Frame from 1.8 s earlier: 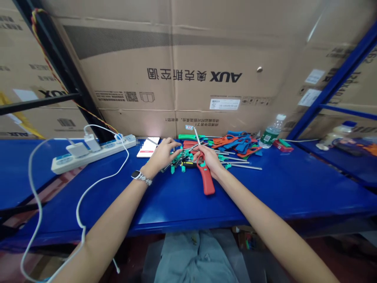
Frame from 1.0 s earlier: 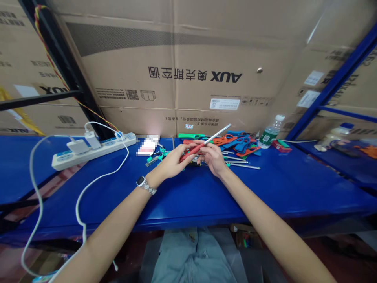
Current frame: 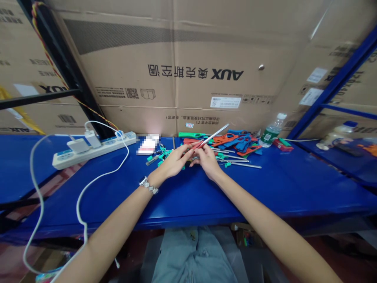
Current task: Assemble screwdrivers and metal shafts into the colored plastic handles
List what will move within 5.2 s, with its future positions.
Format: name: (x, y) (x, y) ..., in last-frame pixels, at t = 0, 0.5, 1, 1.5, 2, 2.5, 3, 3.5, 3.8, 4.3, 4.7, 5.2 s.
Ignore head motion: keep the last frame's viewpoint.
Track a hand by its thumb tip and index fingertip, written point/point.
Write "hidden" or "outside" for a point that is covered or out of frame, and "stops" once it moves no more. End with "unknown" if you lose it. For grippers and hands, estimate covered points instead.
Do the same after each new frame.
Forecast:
red lighter with metal shaft: (196, 147) (195, 147) (191, 155) (194, 141) (190, 142) (189, 144) (192, 143) (196, 144) (196, 142) (211, 141) (224, 143) (240, 130)
red plastic handle half: hidden hidden (185, 135) (181, 133) (182, 139) (181, 143) (181, 142) (186, 143) (186, 141) (209, 139) (221, 140) (238, 128)
left hand: (194, 150)/(197, 149) (191, 146)/(191, 151) (185, 139)/(187, 139) (180, 139)/(183, 136) (177, 144)/(180, 136) (177, 144)/(181, 142) (174, 143)/(179, 140) (179, 147)/(183, 144) (188, 144)/(187, 145) (213, 146)/(206, 145) (218, 147)/(218, 139) (235, 132)/(234, 128)
right hand: (192, 149)/(195, 147) (192, 145)/(194, 143) (194, 140)/(194, 142) (190, 142)/(187, 140) (189, 145)/(184, 143) (190, 144)/(187, 147) (199, 135)/(195, 135) (200, 145)/(197, 141) (203, 145)/(198, 136) (214, 136)/(207, 136) (225, 137)/(224, 139) (250, 129)/(250, 129)

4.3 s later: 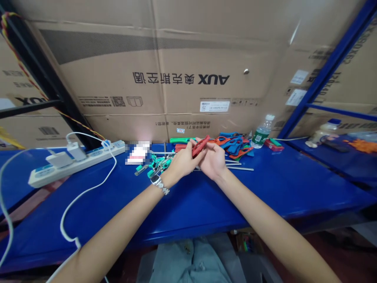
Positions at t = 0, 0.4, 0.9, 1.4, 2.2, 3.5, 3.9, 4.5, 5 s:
red lighter with metal shaft: (201, 147) (215, 148) (230, 134) hidden hidden hidden hidden hidden hidden
red plastic handle half: (199, 145) (212, 144) (229, 131) hidden hidden hidden hidden hidden hidden
green lighter with metal shaft: (180, 140) (180, 140) (180, 140) (180, 140) (182, 140) (176, 174) (177, 184) (187, 184) (188, 174)
black and yellow screwdriver: (184, 170) (184, 170) (184, 170) (184, 170) (184, 170) (184, 170) (184, 170) (182, 166) (178, 147)
left hand: (204, 152)/(196, 151) (209, 153)/(208, 144) (226, 135)/(225, 131) (216, 138)/(215, 138) (175, 149)/(177, 149) (167, 165)/(161, 167) (170, 188)/(170, 186) (179, 187)/(174, 182) (183, 178)/(179, 175)
right hand: (204, 142)/(196, 142) (215, 141)/(215, 144) (240, 132)/(240, 132) (229, 140)/(228, 141) (196, 149)/(193, 149) (186, 174)/(185, 174) (190, 187)/(187, 185) (185, 171)/(187, 166) (174, 153)/(183, 150)

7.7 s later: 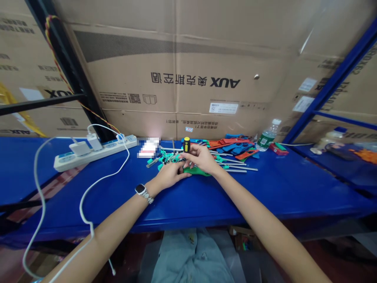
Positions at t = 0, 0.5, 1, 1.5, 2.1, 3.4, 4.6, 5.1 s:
left hand: (191, 174)/(185, 174) (182, 152)/(177, 159) (192, 138)/(197, 136) (195, 140)/(199, 139) (194, 141)/(196, 138) (194, 143)/(187, 143) (189, 143)/(193, 139) (189, 141)/(194, 135)

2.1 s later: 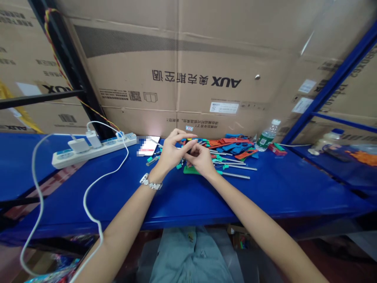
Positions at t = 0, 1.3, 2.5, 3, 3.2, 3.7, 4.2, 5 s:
left hand: (195, 140)/(197, 137) (195, 142)/(188, 142) (191, 141)/(194, 138) (191, 139)/(196, 134) (192, 140)/(188, 137) (193, 140)/(192, 139) (190, 137)/(193, 139) (190, 139)/(190, 136)
right hand: (179, 153)/(192, 154) (180, 155)/(185, 153) (180, 156)/(184, 158) (181, 154)/(184, 156) (178, 156)/(182, 151) (181, 155)/(184, 156) (179, 154)/(185, 157) (179, 156)/(183, 154)

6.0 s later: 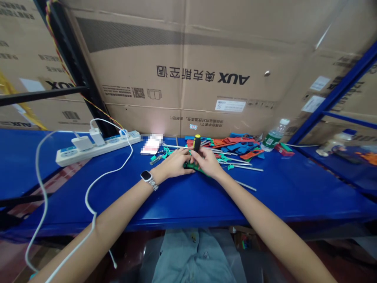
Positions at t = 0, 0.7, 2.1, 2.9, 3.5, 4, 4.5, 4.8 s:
left hand: (194, 172)/(190, 166) (192, 174)/(190, 169) (192, 175)/(191, 169) (192, 150)/(192, 144) (206, 137)/(189, 139) (195, 139)/(197, 135) (194, 139)/(198, 134) (198, 143)/(192, 138)
right hand: (189, 151)/(188, 153) (192, 151)/(190, 148) (188, 157)/(192, 156) (187, 153)/(186, 152) (183, 160)/(194, 157) (185, 159)/(191, 162) (187, 160)/(190, 163) (184, 164)/(190, 163)

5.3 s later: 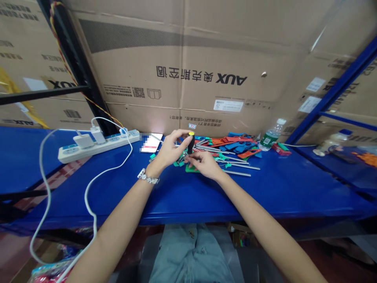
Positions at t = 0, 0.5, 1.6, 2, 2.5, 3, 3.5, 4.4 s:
green lighter with metal shaft: (197, 170) (197, 170) (199, 169) (198, 171) (198, 172) (198, 172) (197, 171) (197, 156)
black and yellow screwdriver: (190, 143) (191, 144) (203, 134) (201, 139) (201, 139) (190, 155) (191, 157) hidden
left hand: (192, 138)/(193, 134) (194, 142)/(194, 137) (187, 166)/(188, 167) (186, 167)/(188, 170) (185, 164)/(186, 169) (187, 165)/(186, 169) (187, 165)/(187, 169) (187, 143)/(187, 145)
right hand: (184, 159)/(184, 161) (183, 159)/(186, 163) (193, 150)/(195, 153) (192, 152)/(194, 155) (192, 152)/(195, 156) (196, 161)/(201, 165) (199, 162)/(201, 159) (189, 153)/(193, 149)

